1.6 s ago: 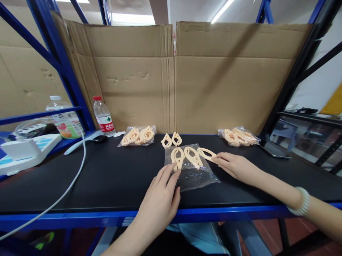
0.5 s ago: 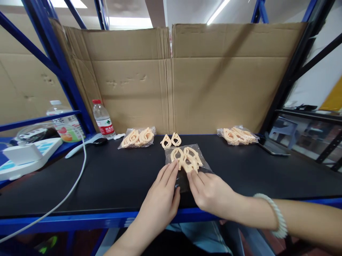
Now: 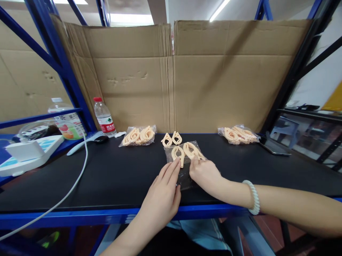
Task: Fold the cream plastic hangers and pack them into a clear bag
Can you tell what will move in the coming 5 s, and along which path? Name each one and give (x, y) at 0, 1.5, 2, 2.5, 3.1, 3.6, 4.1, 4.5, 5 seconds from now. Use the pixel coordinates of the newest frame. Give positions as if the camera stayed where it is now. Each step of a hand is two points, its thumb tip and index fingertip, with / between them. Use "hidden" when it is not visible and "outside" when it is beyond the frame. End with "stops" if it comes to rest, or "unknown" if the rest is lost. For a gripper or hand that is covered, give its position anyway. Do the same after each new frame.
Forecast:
cream folded plastic hanger: (177, 139) (211, 148) (225, 173) (235, 184) (181, 159) (175, 155) stops
cream folded plastic hanger: (167, 140) (167, 140) (167, 140) (167, 140) (167, 140) (167, 140) (166, 142) (178, 140) (188, 138)
right hand: (199, 167)/(194, 162) (215, 152)/(221, 154) (238, 199)/(228, 186) (273, 223)/(253, 206) (188, 180)/(182, 174) (190, 159)/(190, 162) (176, 137)/(164, 137) (185, 138)/(176, 138) (195, 137)/(189, 136)

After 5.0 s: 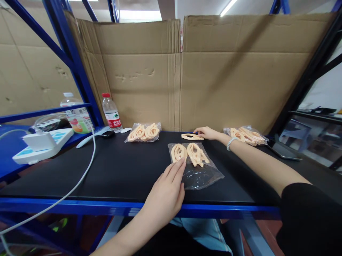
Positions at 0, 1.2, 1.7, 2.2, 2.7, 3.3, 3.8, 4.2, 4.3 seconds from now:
cream folded plastic hanger: (192, 137) (220, 165) (232, 178) (197, 166) (190, 153) hidden hidden hidden hidden
clear bag with cream hangers: (194, 165) (194, 165) (194, 165) (194, 165) (194, 165) (193, 158) (193, 164) stops
left hand: (181, 183)/(189, 163) (182, 182)/(190, 163) (183, 181)/(191, 163) (180, 182)/(189, 161) (177, 182)/(184, 164) (175, 177)/(176, 182) (170, 171)/(171, 168) (168, 172)/(172, 175) (168, 172)/(171, 175)
right hand: (199, 136)/(194, 134) (238, 186)/(223, 172) (272, 218)/(248, 200) (208, 194)/(191, 186) (216, 170)/(201, 163) (218, 168)/(219, 172) (214, 165)/(214, 159) (212, 164)/(207, 165) (212, 165)/(204, 165)

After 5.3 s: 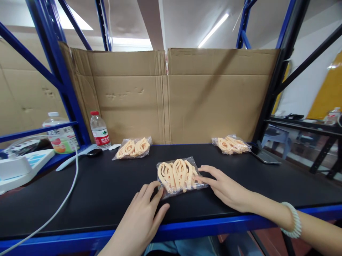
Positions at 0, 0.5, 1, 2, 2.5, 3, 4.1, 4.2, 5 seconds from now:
clear bag with cream hangers: (180, 176) (181, 180) (186, 200) (190, 197) (189, 175) (190, 164) (227, 133) (227, 134) (228, 143)
left hand: (165, 203)/(167, 192) (163, 224)/(164, 195) (158, 226)/(165, 224) (151, 210)/(159, 219) (154, 180)/(159, 188) (165, 155)/(168, 162) (216, 131)/(215, 134) (213, 137)/(212, 139) (154, 148)/(157, 146)
right hand: (213, 186)/(196, 179) (215, 205)/(201, 187) (220, 227)/(212, 214) (227, 197)/(222, 202) (216, 164)/(214, 167) (209, 144)/(209, 148) (233, 122)/(235, 123) unknown

